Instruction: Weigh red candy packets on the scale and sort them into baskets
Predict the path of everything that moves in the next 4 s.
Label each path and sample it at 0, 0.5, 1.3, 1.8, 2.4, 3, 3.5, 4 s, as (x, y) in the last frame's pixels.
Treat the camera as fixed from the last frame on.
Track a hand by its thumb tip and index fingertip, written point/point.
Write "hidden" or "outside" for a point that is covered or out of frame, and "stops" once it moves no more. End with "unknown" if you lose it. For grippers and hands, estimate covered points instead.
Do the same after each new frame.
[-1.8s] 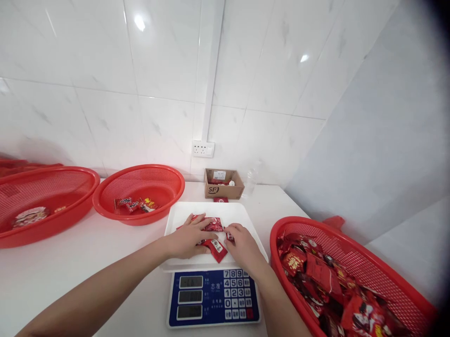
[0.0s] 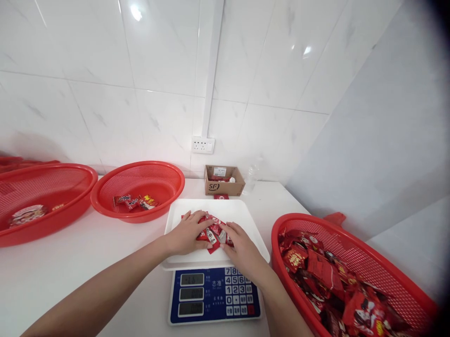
red LOVE packet with yellow back label: hidden hidden (199, 233) (199, 231) hidden hidden (198, 223) (199, 222)
small red packet with white label: (212, 240) (207, 244) (204, 249) (202, 248) (195, 255) hidden hidden hidden
red packet with round white logo: (217, 228) (218, 232) (216, 235) (216, 233) (213, 236) (211, 238) stops
left hand: (211, 246)/(217, 222) (207, 251)/(219, 231) (206, 254)/(209, 219) (205, 253)/(211, 216) (216, 247)/(214, 218) (213, 250)/(209, 216) (206, 247)/(204, 210) (202, 248)/(206, 212)
right hand: (224, 244)/(218, 224) (236, 232)/(224, 220) (219, 236)/(214, 221) (221, 236)/(216, 223) (224, 238)/(215, 232) (218, 225)/(212, 215) (218, 235)/(212, 220) (216, 239)/(208, 225)

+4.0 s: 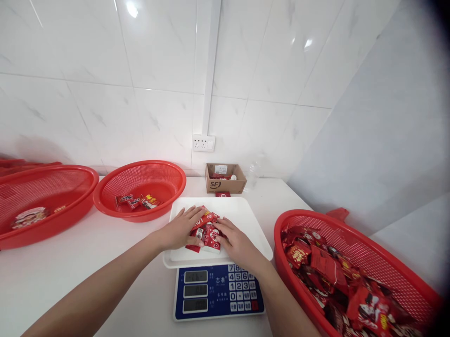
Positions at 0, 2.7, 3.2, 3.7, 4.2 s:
red plastic basket: (139, 190) (67, 277) (65, 282) (68, 281) (71, 282)
left hand: (205, 245)/(208, 210) (41, 233)/(42, 210) (81, 216)/(68, 200) (91, 216)/(79, 195) (96, 215)/(85, 193)
right hand: (218, 236)/(211, 223) (247, 269)/(240, 258) stops

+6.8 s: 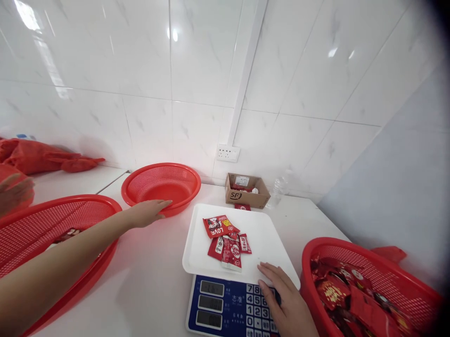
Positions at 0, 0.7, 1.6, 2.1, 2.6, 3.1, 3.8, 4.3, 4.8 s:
red LOVE packet with yellow back label: (219, 226) (219, 226) (222, 223) (205, 213) (207, 219) (175, 190) (172, 200) stops
small red packet with white label: (217, 247) (217, 247) (217, 247) (217, 247) (217, 247) (217, 247) (227, 243) (237, 234) (230, 226)
tiny red and white candy packet: (245, 243) (245, 243) (245, 243) (245, 243) (245, 243) (245, 243) (245, 243) (251, 231) hidden
red packet with round white logo: (233, 252) (229, 250) (245, 251) stops
left hand: (162, 215)/(171, 202) (117, 236)/(126, 213) (220, 232)/(222, 217) (207, 210)/(205, 213) (207, 222)/(209, 220) (176, 193)/(180, 192) (218, 247)/(235, 242) (228, 235)/(242, 233) (224, 230)/(229, 230)
right hand: (261, 283)/(255, 267) (225, 260)/(221, 241) (246, 265)/(236, 245) stops

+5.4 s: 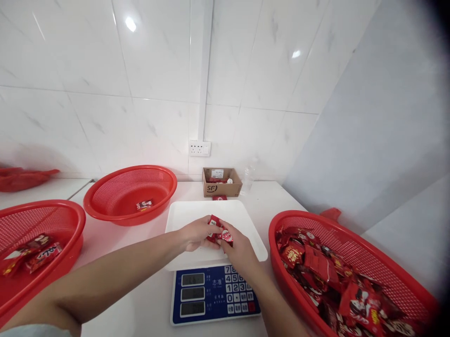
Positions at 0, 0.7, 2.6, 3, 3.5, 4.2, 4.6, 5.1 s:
large red packet with orange print: hidden hidden hidden hidden hidden (277, 226) (206, 227) (201, 229)
small dark red candy packet: hidden hidden hidden hidden hidden hidden (221, 242) (221, 230)
left hand: (226, 232)/(224, 226) (230, 227)/(225, 229) (187, 206)/(185, 193) unknown
right hand: (223, 239)/(218, 220) (219, 232)/(224, 211) (311, 292)/(306, 263) (303, 284)/(301, 258) (308, 291)/(294, 271) (297, 238)/(302, 254) (221, 231)/(220, 239) (226, 231)/(222, 226)

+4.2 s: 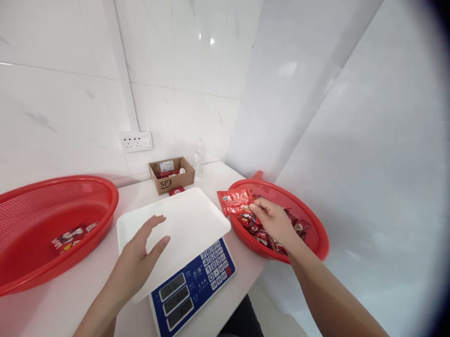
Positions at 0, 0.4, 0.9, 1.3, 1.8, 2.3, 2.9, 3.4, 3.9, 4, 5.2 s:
large red packet with orange print: (234, 201) (175, 230) (168, 235) (171, 237) (169, 245) (169, 236) (159, 235) (161, 232) stops
small dark red candy packet: hidden (187, 242) (185, 227) (185, 224) (189, 227) (188, 222) (185, 225) (177, 223) (182, 220) stops
left hand: (165, 235)/(164, 218) (167, 236)/(165, 222) (158, 248)/(165, 232) (163, 241)/(170, 237) (160, 248)/(167, 234) (163, 238)/(161, 221) (151, 231)/(148, 212) (165, 248)/(168, 227) (162, 238)/(164, 223) (162, 238)/(164, 223) (165, 247)/(168, 230)
right hand: (250, 204)/(255, 215) (189, 228)/(190, 236) (193, 225)/(188, 222) (190, 233)/(180, 227) (194, 232)/(185, 219) (183, 229)/(179, 228) (194, 226)/(184, 223) (188, 232)/(181, 218) (255, 231)/(249, 211) (257, 234)/(250, 212) (234, 215)/(234, 212)

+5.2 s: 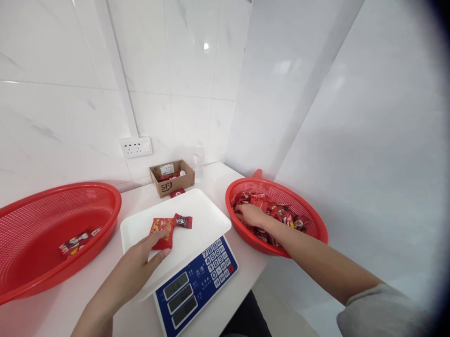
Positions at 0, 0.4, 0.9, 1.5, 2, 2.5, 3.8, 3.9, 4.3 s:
shiny red packet with gold print: hidden hidden hidden hidden (240, 190) (176, 242) (166, 265) (164, 277) (143, 261)
small red packet with yellow lettering: hidden hidden hidden hidden hidden (194, 277) (189, 221) stops
dark red foil packet: hidden hidden hidden hidden hidden hidden (182, 243) (185, 249) (191, 238)
left hand: (167, 247)/(170, 231) (168, 246)/(170, 230) (168, 247)/(171, 230) (168, 246)/(171, 231) (169, 240)/(170, 225) (177, 241)/(173, 216) (173, 261)/(181, 230) (176, 268)/(184, 232) (153, 246)/(154, 222)
right hand: (235, 214)/(235, 211) (233, 209)/(241, 216) (236, 215)/(237, 211) (236, 214)/(237, 211) (245, 196)/(241, 200) (182, 261)/(174, 259) (178, 247)/(176, 248) (175, 257)/(180, 256) (191, 234)/(193, 240)

